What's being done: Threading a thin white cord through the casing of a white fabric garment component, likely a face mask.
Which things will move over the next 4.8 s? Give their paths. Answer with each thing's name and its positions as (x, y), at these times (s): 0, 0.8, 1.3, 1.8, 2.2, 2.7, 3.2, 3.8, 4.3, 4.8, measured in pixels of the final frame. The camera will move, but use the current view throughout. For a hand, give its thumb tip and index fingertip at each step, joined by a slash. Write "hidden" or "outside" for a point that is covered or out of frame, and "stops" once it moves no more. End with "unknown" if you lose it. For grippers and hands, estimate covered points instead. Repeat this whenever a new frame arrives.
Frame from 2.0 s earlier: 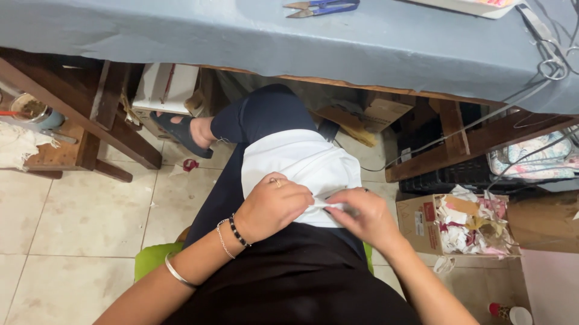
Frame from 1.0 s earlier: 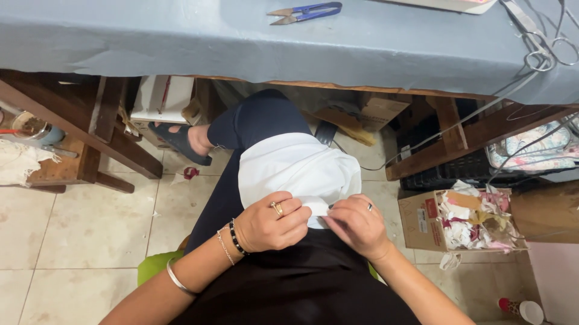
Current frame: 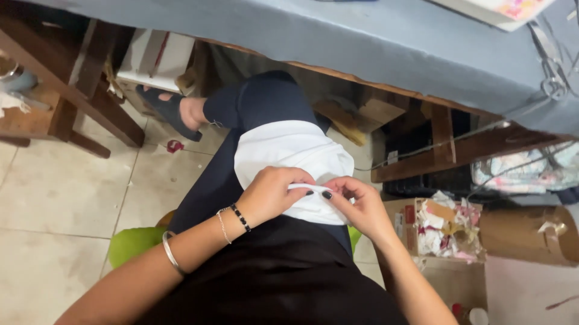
white fabric piece: (303, 172) (302, 180) (302, 179) (305, 178) (304, 180) (304, 180) (312, 180) (309, 179) (311, 178) (315, 178)
left hand: (307, 190)/(313, 180) (300, 196)/(301, 183) (307, 203)/(310, 197) (299, 190)/(300, 187) (289, 180)/(291, 179) (287, 181)/(290, 180) (306, 186)/(310, 183) (296, 191)/(300, 185) (316, 206)/(322, 198) (309, 205)/(309, 200)
right hand: (325, 193)/(325, 186) (327, 196)/(330, 184) (319, 204)/(321, 191) (338, 208)/(339, 202) (352, 206)/(349, 204) (351, 212)/(346, 209) (367, 215)/(363, 212) (334, 209)/(336, 202) (332, 216)/(331, 208) (330, 213)/(331, 204)

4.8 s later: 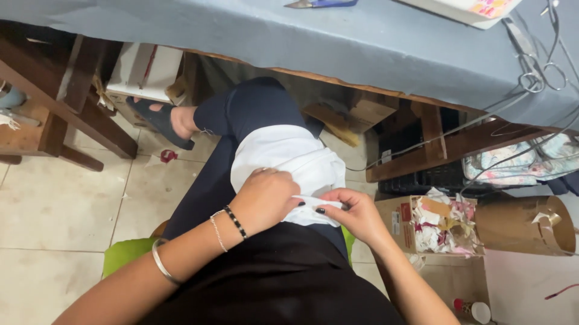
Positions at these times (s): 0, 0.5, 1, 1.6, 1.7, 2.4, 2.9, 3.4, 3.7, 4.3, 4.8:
white fabric piece: (302, 176) (298, 170) (300, 173) (300, 171) (299, 173) (298, 173) (296, 179) (293, 177) (290, 176) (295, 180) (295, 177)
left hand: (297, 203)/(298, 198) (309, 202)/(315, 197) (310, 199)/(311, 192) (312, 197)/(310, 193) (308, 195)/(307, 196) (307, 202)/(310, 194) (278, 194)/(282, 184) (279, 191)/(284, 184) (287, 205)/(292, 200) (302, 212)/(306, 208) (297, 207)/(302, 204)
right hand: (319, 209)/(320, 200) (326, 209)/(322, 201) (328, 204)/(332, 195) (320, 207)/(328, 207) (331, 201)/(336, 205) (321, 205)/(321, 199) (332, 206)/(330, 197) (308, 192)/(304, 191) (300, 201)/(297, 204) (325, 216)/(326, 218) (306, 210)/(307, 211)

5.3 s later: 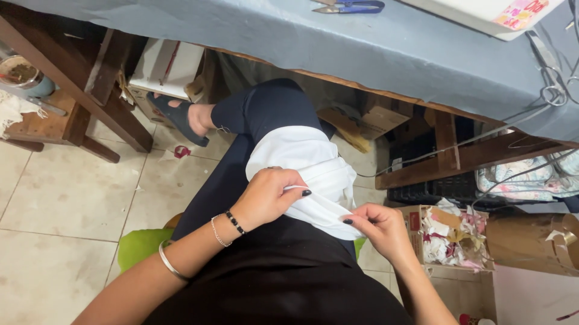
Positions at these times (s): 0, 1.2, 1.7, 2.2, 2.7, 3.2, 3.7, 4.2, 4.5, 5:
white fabric piece: (315, 185) (328, 186) (318, 180) (317, 184) (387, 212) (308, 198) (296, 189) (285, 180) stops
left hand: (304, 190)/(305, 188) (315, 196)/(312, 198) (315, 202)/(321, 196) (324, 237)/(311, 225) (318, 171)/(334, 159) (281, 196)/(282, 175) (336, 200)/(340, 195) (333, 204)/(339, 198) (330, 212)/(334, 194) (323, 205)/(326, 199)
right hand: (345, 219)/(347, 219) (376, 240)/(375, 242) (326, 207)/(325, 205) (357, 216)/(355, 220) (486, 245)/(478, 238) (377, 201)/(374, 205) (370, 210)/(369, 211) (347, 207)/(345, 207) (338, 213)/(339, 203) (339, 211)/(341, 206)

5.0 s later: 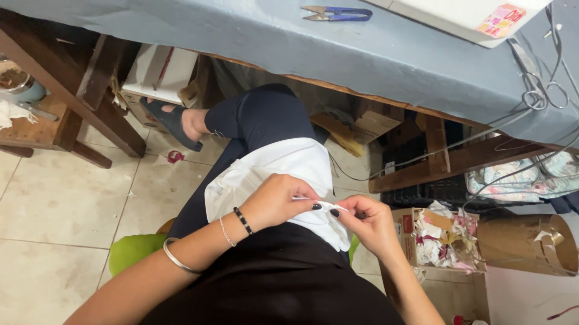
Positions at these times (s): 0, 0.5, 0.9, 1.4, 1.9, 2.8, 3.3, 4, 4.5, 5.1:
white fabric piece: (280, 181) (289, 185) (293, 186) (286, 179) (286, 180) (281, 182) (282, 180) (281, 182) (288, 186) (287, 181)
left hand: (317, 206)/(319, 200) (314, 200)/(314, 198) (300, 196)/(299, 195) (307, 206)/(311, 202) (310, 205)/(308, 205) (305, 204)/(308, 208) (307, 210)/(310, 198) (301, 204)/(301, 201) (285, 201)/(285, 200) (308, 210)/(311, 208)
right hand: (333, 212)/(334, 207) (348, 208)/(348, 210) (351, 210)/(350, 214) (323, 211)/(323, 206) (322, 212)/(323, 207) (317, 213)/(319, 208) (317, 215)/(319, 210) (328, 208)/(324, 210) (340, 207)/(338, 211) (322, 225)/(323, 215)

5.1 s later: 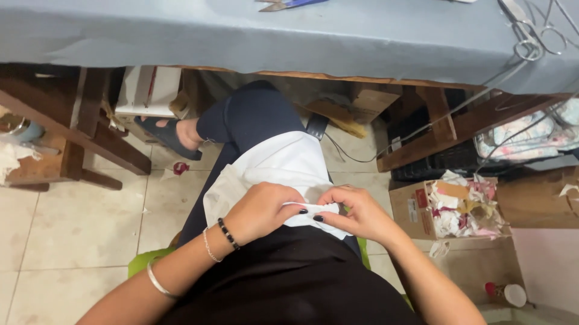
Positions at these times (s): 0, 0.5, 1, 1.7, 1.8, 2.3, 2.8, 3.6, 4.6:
white fabric piece: (276, 181) (297, 190) (293, 193) (289, 190) (290, 189) (290, 190) (295, 191) (291, 191) (288, 190)
left hand: (301, 206)/(304, 203) (259, 195)/(258, 198) (235, 190)/(236, 194) (262, 196)/(261, 197) (258, 193)/(257, 195) (258, 194)/(256, 197) (255, 191)/(253, 193) (267, 191)/(269, 191) (270, 189)/(269, 192)
right hand: (317, 219)/(318, 209) (362, 205)/(363, 205) (363, 195)/(363, 199) (341, 203)/(338, 204) (347, 203)/(345, 203) (343, 199)/(337, 200) (367, 194)/(364, 194) (329, 190)/(326, 185) (341, 201)/(338, 195)

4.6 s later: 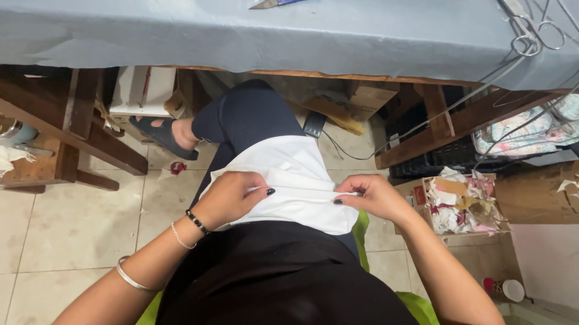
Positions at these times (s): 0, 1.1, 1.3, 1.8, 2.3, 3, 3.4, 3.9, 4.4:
white fabric piece: (285, 190) (288, 191) (288, 191) (289, 191) (274, 184) (265, 194) (265, 193) (269, 193) (265, 187)
left hand: (266, 190)/(266, 193) (260, 205)/(262, 202) (262, 204)/(261, 203) (283, 195)/(282, 192) (284, 200)/(286, 189) (265, 195)/(270, 188) (277, 197)/(282, 192) (267, 185)/(270, 184) (276, 199)/(280, 193)
right hand: (338, 202)/(335, 195) (368, 205)/(366, 203) (363, 203)/(362, 204) (362, 192)/(352, 194) (292, 195)/(287, 181) (294, 189)/(292, 187) (288, 194)/(287, 189) (297, 191)/(295, 186) (288, 199)/(286, 192)

